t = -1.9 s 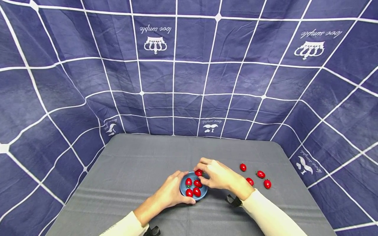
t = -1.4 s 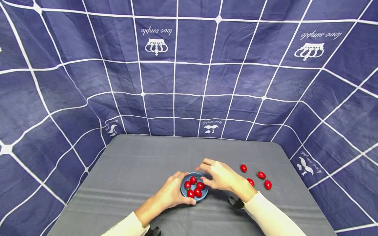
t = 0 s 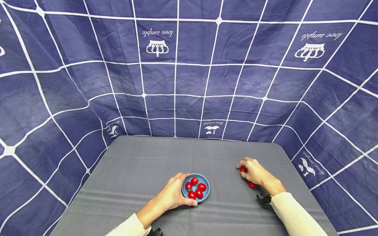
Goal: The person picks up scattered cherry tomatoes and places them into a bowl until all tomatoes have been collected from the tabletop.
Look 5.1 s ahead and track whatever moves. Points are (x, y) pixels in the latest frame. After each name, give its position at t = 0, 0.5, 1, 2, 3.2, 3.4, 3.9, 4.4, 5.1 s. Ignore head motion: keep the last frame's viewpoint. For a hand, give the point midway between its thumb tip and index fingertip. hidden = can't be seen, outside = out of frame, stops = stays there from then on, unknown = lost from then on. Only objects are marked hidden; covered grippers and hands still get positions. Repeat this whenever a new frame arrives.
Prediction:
red cherry tomato: (243, 169) (239, 167) (233, 170) (219, 172) (194, 181) stops
right hand: (239, 173) (236, 170) (229, 173) (215, 175) (197, 182) (205, 179) (226, 177) (244, 180) (250, 186)

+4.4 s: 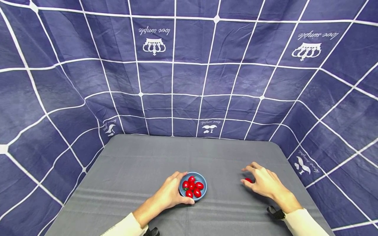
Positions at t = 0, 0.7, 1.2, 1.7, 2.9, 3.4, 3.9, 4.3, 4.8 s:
red cherry tomato: (248, 181) (248, 181) (248, 182) (249, 182) (247, 180) (241, 178) (233, 176) (226, 174) (216, 174)
right hand: (241, 178) (247, 184) (247, 184) (246, 185) (244, 185) (239, 183) (231, 181) (224, 178) (213, 178)

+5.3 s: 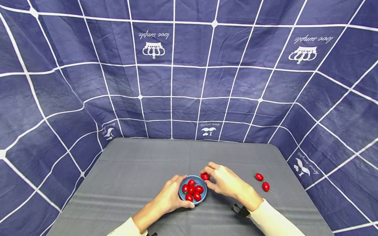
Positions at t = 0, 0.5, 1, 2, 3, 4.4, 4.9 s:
red cherry tomato: (205, 176) (200, 178) (199, 182) stops
right hand: (201, 181) (196, 182) (194, 181) (214, 181) (258, 183) (263, 192) (261, 191)

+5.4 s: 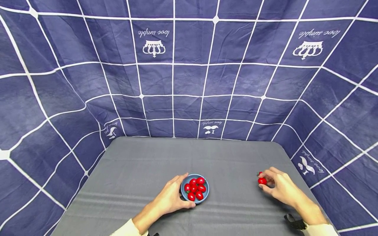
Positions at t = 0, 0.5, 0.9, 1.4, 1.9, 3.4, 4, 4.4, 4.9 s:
red cherry tomato: (262, 181) (248, 177) (235, 173) (222, 172) (206, 172) (188, 181) stops
right hand: (260, 186) (244, 180) (232, 177) (219, 176) (202, 177) (188, 180) (207, 176) (224, 172) (240, 171)

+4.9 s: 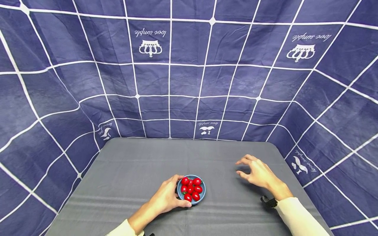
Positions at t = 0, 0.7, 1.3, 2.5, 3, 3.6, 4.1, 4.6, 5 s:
red cherry tomato: (258, 175) (258, 175) (257, 175) (256, 174) (251, 172) (238, 172) (226, 174) (214, 180) (205, 185)
right hand: (236, 171) (248, 174) (253, 179) (252, 178) (246, 174) (234, 175) (223, 178) (210, 184) (200, 190)

